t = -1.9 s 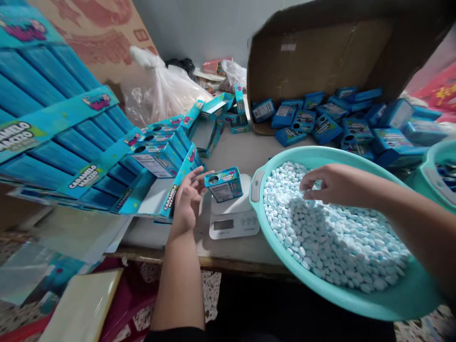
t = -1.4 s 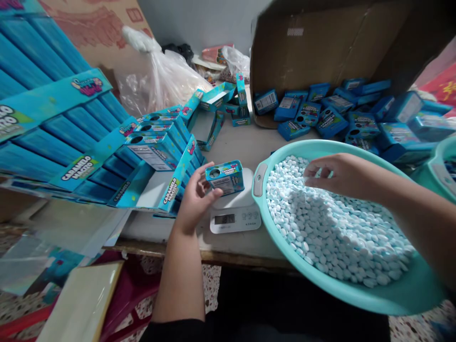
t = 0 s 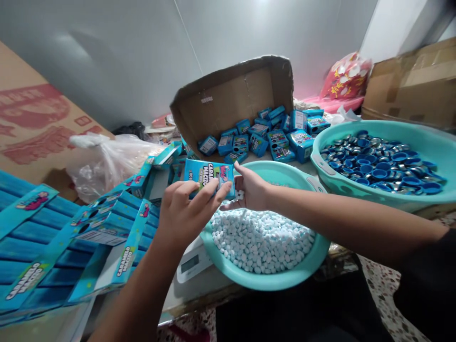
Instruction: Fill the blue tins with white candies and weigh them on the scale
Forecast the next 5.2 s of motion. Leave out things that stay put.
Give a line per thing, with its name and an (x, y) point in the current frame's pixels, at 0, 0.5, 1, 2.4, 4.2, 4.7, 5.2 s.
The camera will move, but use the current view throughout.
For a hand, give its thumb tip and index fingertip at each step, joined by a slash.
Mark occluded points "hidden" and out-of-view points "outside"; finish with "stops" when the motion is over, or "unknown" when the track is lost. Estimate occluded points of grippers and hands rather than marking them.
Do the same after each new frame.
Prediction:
blue candy tin: (209, 179) (166, 222) (175, 229) (204, 187) (177, 228) (186, 214) (190, 204)
left hand: (214, 194)/(232, 186) (178, 225)/(166, 220) (163, 237)/(181, 229) (206, 201)/(221, 190) unknown
right hand: (233, 164)/(219, 182) (222, 187)/(237, 200) unknown

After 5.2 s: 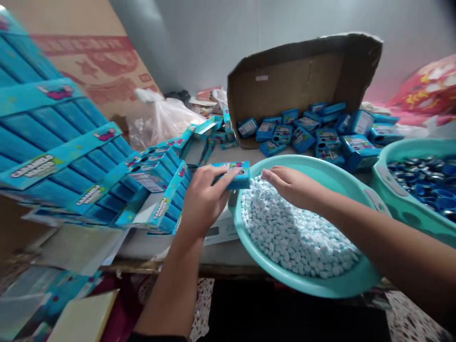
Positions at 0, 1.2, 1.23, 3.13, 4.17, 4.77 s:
blue candy tin: (231, 176) (202, 195) (202, 195) (209, 190) (279, 178) (275, 181)
handful of white candies: hidden hidden hidden hidden (307, 178) (283, 162)
left hand: (229, 185)/(238, 171) (195, 201)/(193, 183) (195, 201)/(193, 182) (216, 199)/(209, 188) (279, 188)/(277, 180) (279, 191)/(279, 178)

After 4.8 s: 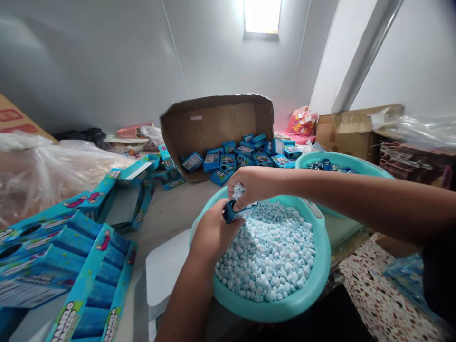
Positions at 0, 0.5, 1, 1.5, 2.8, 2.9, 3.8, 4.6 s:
blue candy tin: (236, 210) (241, 212) (237, 214) (236, 208) (159, 254) (159, 254) (158, 256) (187, 236)
left hand: (242, 218)/(239, 206) (248, 220)/(240, 213) (245, 219)/(238, 211) (242, 214)/(237, 206) (167, 259)/(149, 242) (167, 263)/(149, 240) (108, 266)/(135, 242) (193, 243)/(208, 225)
right hand: (238, 209)/(230, 200) (217, 168)/(223, 168) (220, 163)/(230, 177) (228, 157)/(236, 185) (244, 244)/(233, 227) (248, 240)/(237, 230) (237, 242)/(225, 233) (233, 240)/(232, 233)

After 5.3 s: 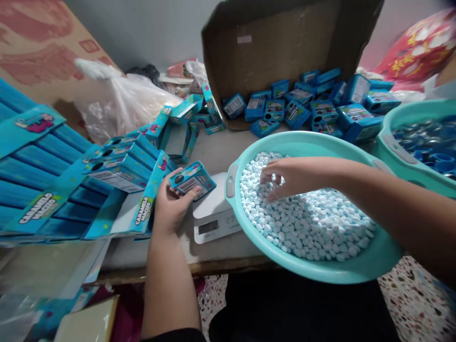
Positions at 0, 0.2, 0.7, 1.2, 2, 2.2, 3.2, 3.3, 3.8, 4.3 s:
blue candy tin: (192, 181) (193, 181) (192, 181) (190, 183) (215, 173) (202, 184) stops
left hand: (202, 186)/(184, 171) (172, 182)/(175, 167) (147, 182)/(178, 166) (194, 185)/(186, 173) (219, 185)/(213, 163) (210, 191)/(197, 171) (220, 220)/(218, 220) (219, 219)/(218, 222) (220, 219)/(223, 218) (222, 219)/(219, 224)
right hand: (266, 201)/(263, 186) (271, 200)/(266, 187) (278, 189)/(276, 190) (279, 195)/(278, 191) (275, 196)/(280, 195) (267, 190)/(269, 181) (266, 198)/(264, 188) (266, 198)/(264, 187) (265, 198)/(264, 187) (266, 194)/(264, 186)

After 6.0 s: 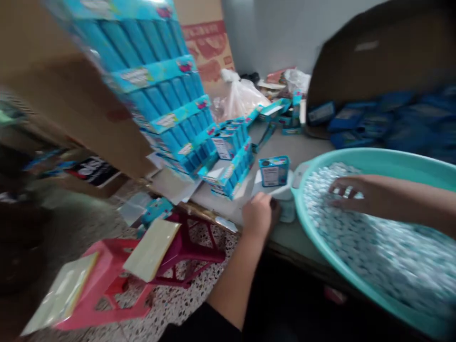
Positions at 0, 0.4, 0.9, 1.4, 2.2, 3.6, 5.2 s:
blue candy tin: (274, 171) (274, 171) (274, 171) (274, 171) (274, 171) (274, 171) (293, 146)
left hand: (275, 205)/(272, 207) (277, 208)/(276, 205) (280, 209)/(278, 207) (281, 207)/(276, 205) (283, 211)/(278, 209) (291, 215)/(295, 217) (294, 161)/(318, 135)

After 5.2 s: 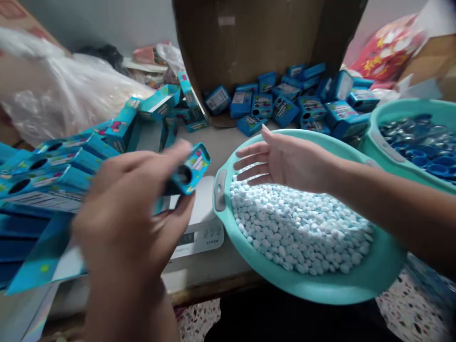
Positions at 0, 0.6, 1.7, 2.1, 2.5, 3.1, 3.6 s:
blue candy tin: (187, 171) (217, 141) (189, 184) (176, 192) stops
left hand: (201, 187)/(211, 150) (250, 173)/(282, 155) (194, 185)/(159, 150) (175, 197)/(147, 167) (153, 205)/(185, 190) (151, 193)/(154, 196) (173, 206)/(173, 210)
right hand: (254, 129)/(239, 160) (262, 128)/(252, 155) (250, 185)/(253, 191) (255, 193)/(251, 187) (254, 188)/(255, 186) (257, 194)/(255, 185) (258, 190)/(256, 184)

